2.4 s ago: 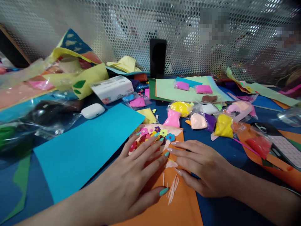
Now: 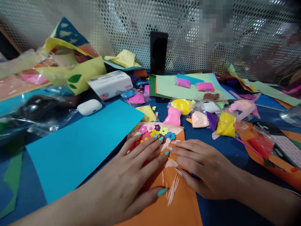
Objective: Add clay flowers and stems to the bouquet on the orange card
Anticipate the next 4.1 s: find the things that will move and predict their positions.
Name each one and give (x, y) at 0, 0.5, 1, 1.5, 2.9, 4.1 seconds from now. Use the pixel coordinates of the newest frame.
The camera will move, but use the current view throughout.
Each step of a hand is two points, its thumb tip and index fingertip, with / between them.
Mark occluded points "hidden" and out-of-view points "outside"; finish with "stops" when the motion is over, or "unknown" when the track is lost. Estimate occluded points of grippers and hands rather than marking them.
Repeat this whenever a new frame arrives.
left hand: (162, 191)/(170, 157) (160, 190)/(168, 157) (160, 187)/(169, 157) (161, 186)/(169, 158) (165, 187)/(169, 155) (161, 181)/(168, 153)

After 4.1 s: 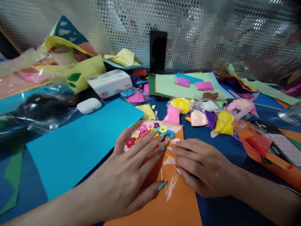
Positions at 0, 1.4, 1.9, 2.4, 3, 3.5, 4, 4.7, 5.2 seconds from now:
left hand: (160, 178)/(167, 151) (162, 181)/(166, 154) (161, 182)/(165, 152) (161, 180)/(164, 155) stops

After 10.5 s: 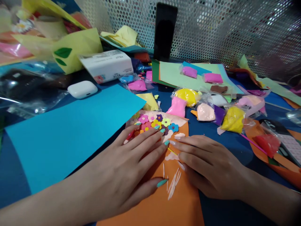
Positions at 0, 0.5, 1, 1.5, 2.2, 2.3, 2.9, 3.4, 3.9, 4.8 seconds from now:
thin yellow clay stem: (173, 151) (173, 151) (171, 154) (171, 155) (170, 157) stops
left hand: (161, 180)/(166, 152) (161, 181)/(167, 150) (161, 176)/(168, 151) (163, 175)/(169, 155) (162, 176)/(168, 154) (162, 177)/(167, 156) (164, 180)/(165, 162) (165, 177)/(165, 163) (164, 176)/(162, 165) (164, 177)/(165, 160)

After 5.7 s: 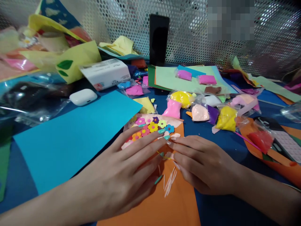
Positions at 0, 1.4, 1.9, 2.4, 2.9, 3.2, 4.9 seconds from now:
left hand: (159, 173)/(162, 164) (160, 175)/(164, 159) (159, 175)/(161, 163) (159, 179)/(164, 160) (164, 186)/(166, 160) (163, 190)/(162, 173) (167, 189)/(169, 162)

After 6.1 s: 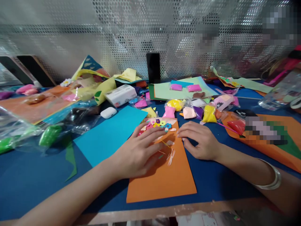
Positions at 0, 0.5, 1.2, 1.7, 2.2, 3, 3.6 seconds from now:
thin pale pink clay stem: (162, 153) (161, 154) (168, 150) (167, 154) hidden hidden hidden
left hand: (162, 155)/(167, 150) (155, 145)/(162, 151) (164, 158)/(168, 160) (160, 164)/(170, 163) (166, 164)/(169, 156) (169, 158)/(167, 154) (167, 159)/(167, 154)
right hand: (183, 137)/(178, 140) (184, 140)/(179, 142) (186, 156)/(187, 162) (184, 154)/(184, 159) (185, 152)/(181, 160) (186, 148)/(183, 158) (188, 149)/(186, 159)

